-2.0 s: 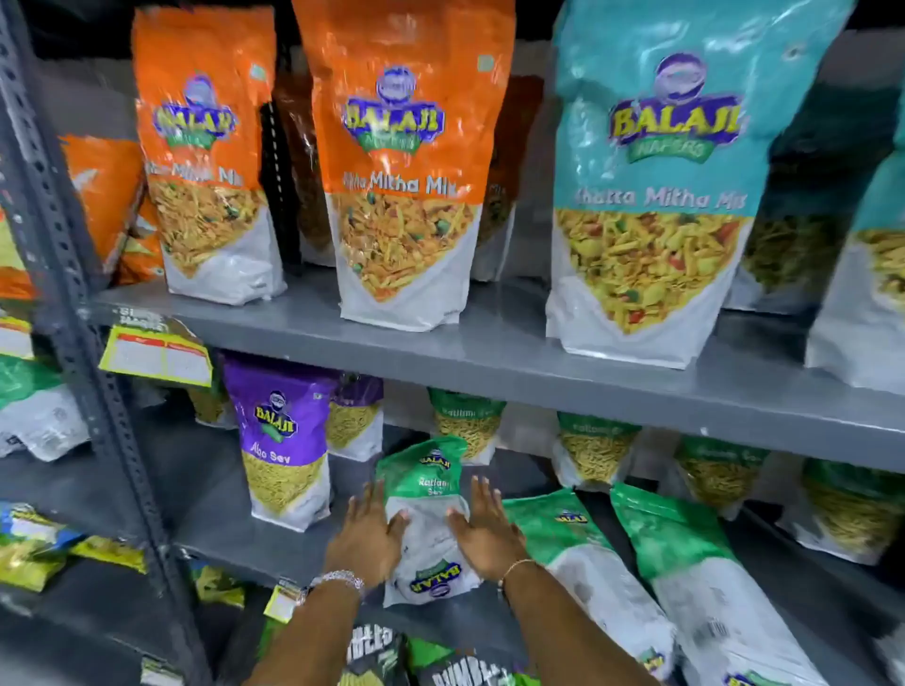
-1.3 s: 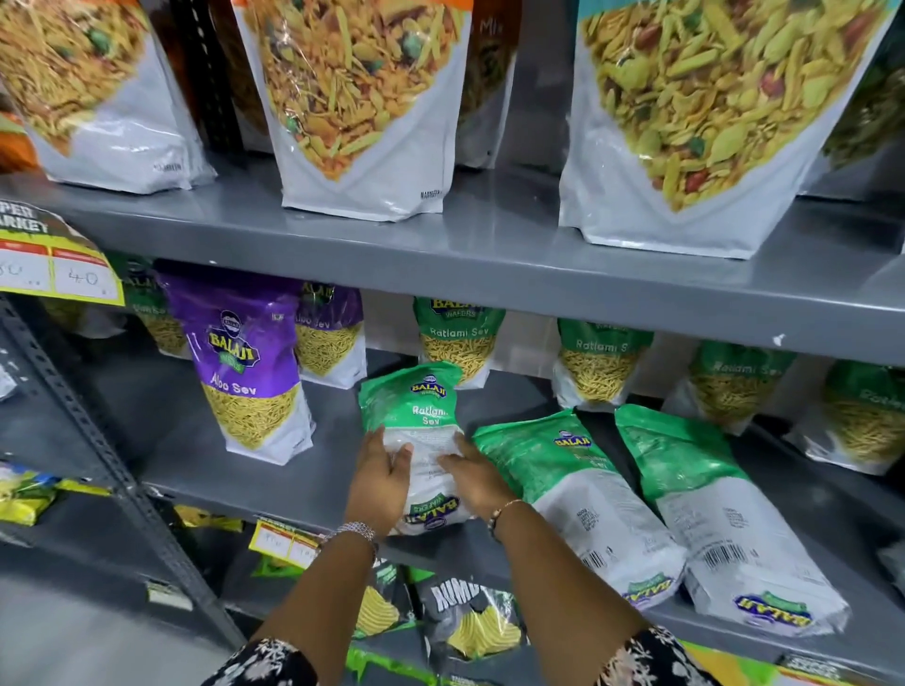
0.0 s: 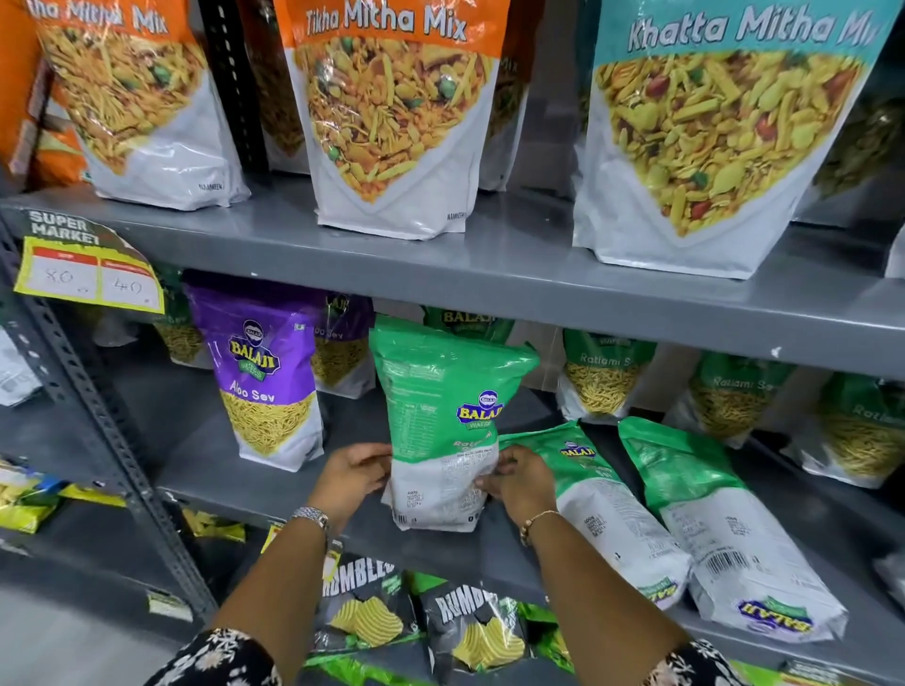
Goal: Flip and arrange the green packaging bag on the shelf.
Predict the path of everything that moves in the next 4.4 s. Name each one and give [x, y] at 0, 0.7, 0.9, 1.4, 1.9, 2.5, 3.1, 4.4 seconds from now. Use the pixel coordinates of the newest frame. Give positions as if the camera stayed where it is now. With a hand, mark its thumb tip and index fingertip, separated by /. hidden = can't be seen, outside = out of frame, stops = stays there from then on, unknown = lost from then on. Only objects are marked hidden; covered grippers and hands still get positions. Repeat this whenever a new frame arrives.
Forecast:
green and white Balaji snack bag: [443, 424] [439, 424] [429, 421] [435, 429] [425, 409] [445, 418] [428, 415] [416, 418]
left hand: [385, 468]/[397, 452] [383, 473]/[386, 469] [378, 471]/[382, 467] [380, 481]/[384, 477] [384, 454]/[401, 463] [379, 467]/[378, 427] [368, 464]/[379, 435] [351, 477]/[358, 458]
right hand: [471, 491]/[490, 472] [482, 479]/[494, 473] [475, 472]/[484, 458] [452, 525]/[468, 505] [374, 502]/[449, 449] [450, 491]/[466, 462] [476, 480]/[464, 459] [509, 473]/[494, 443]

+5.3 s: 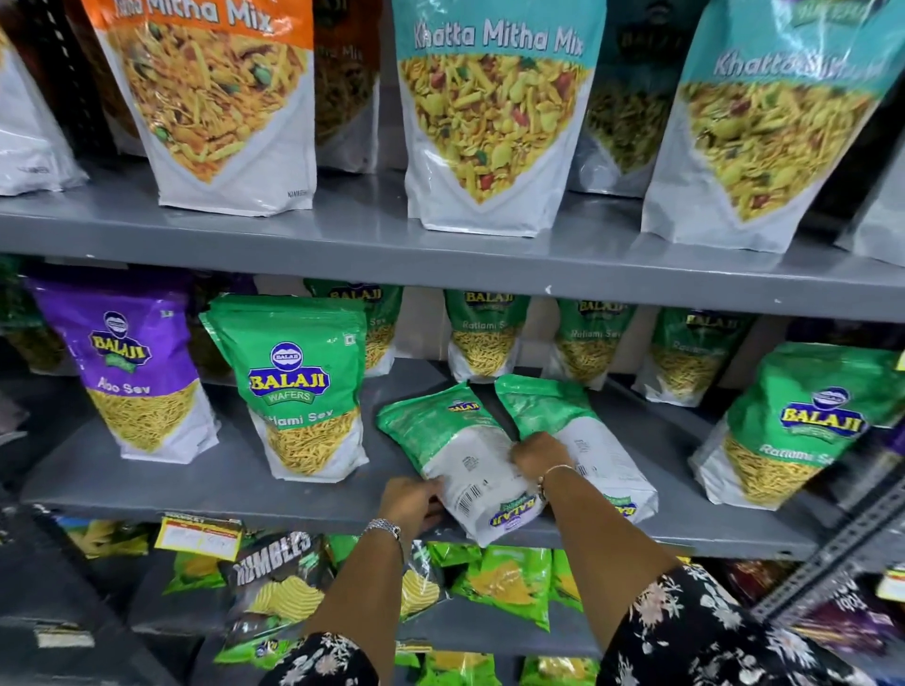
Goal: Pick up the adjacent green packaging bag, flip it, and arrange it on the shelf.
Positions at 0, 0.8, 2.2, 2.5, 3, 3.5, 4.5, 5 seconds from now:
green and white Balaji snack bag: [461, 461] [477, 408] [469, 406] [463, 404] [470, 404] [481, 413] [471, 401] [462, 398]
left hand: [447, 484]/[445, 493] [429, 445]/[437, 418] [411, 440]/[418, 431] [408, 458]/[417, 437] [418, 476]/[442, 454] [411, 467]/[417, 432] [421, 430]/[432, 418] [410, 422]/[420, 417]
right hand: [517, 449]/[520, 458] [507, 466]/[507, 432] [517, 455]/[520, 444] [521, 459]/[505, 447] [431, 490]/[483, 439] [482, 494]/[490, 433] [502, 463]/[507, 454] [497, 464]/[502, 457]

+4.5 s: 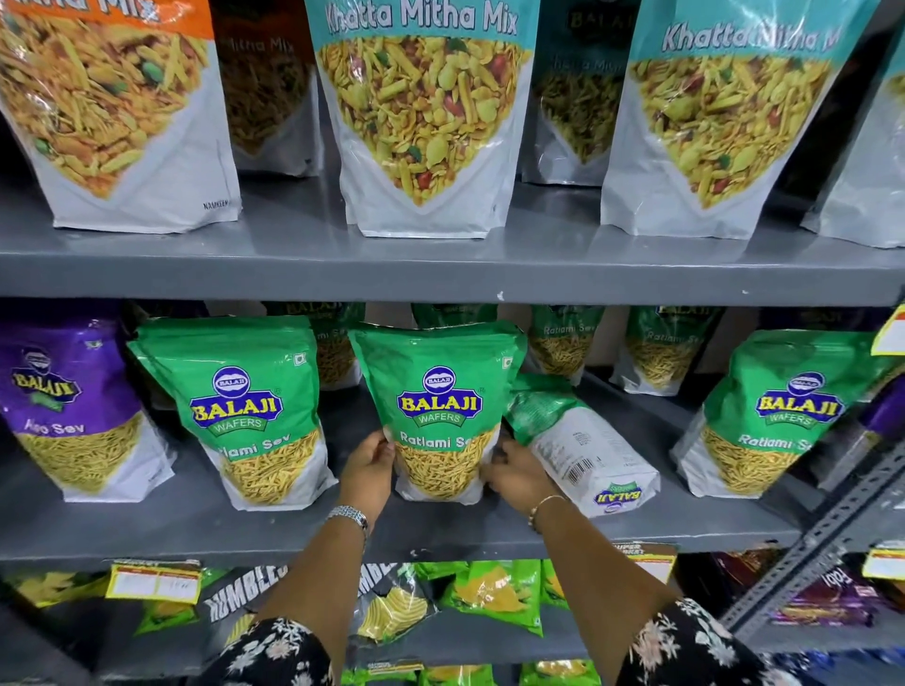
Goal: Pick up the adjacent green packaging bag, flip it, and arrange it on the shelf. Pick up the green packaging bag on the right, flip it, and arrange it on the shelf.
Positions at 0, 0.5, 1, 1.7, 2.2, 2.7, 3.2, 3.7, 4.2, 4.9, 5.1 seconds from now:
green and white Balaji snack bag: [581, 446] [581, 446] [600, 443] [602, 453] [620, 453] [641, 418] [642, 418] [650, 424] [643, 422] [674, 419] [665, 415]
left hand: [389, 446]/[401, 432] [378, 438]/[390, 431] [387, 441]/[400, 433] [431, 515]/[435, 522] [561, 468]/[565, 488] [568, 481]/[556, 449] [539, 473]/[546, 451] [532, 465]/[535, 456] [532, 471]/[534, 464] [548, 497]/[579, 470] [552, 454]/[536, 417]
right hand: [478, 473]/[483, 463] [472, 475]/[479, 466] [542, 434]/[536, 409] [552, 455]/[595, 435] [623, 469]/[633, 490] [633, 481]/[632, 455] [648, 466]/[632, 455] [643, 467]/[650, 462] [663, 478]/[657, 459] [583, 493]/[627, 453] [614, 504]/[632, 457]

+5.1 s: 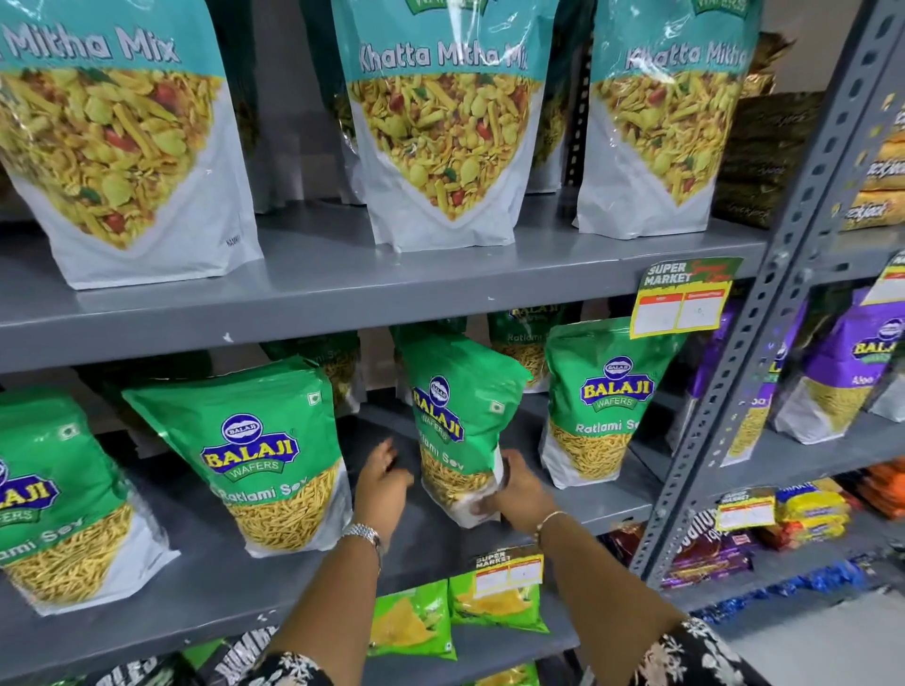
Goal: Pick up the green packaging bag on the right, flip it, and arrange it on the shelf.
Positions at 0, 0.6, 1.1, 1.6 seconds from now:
left hand: [405, 477]/[392, 440] [410, 459]/[410, 447] [401, 454]/[398, 446] [405, 474]/[403, 434]
right hand: [470, 516]/[491, 463] [501, 463]/[490, 447] [489, 460]/[483, 457] [491, 441]/[489, 432]

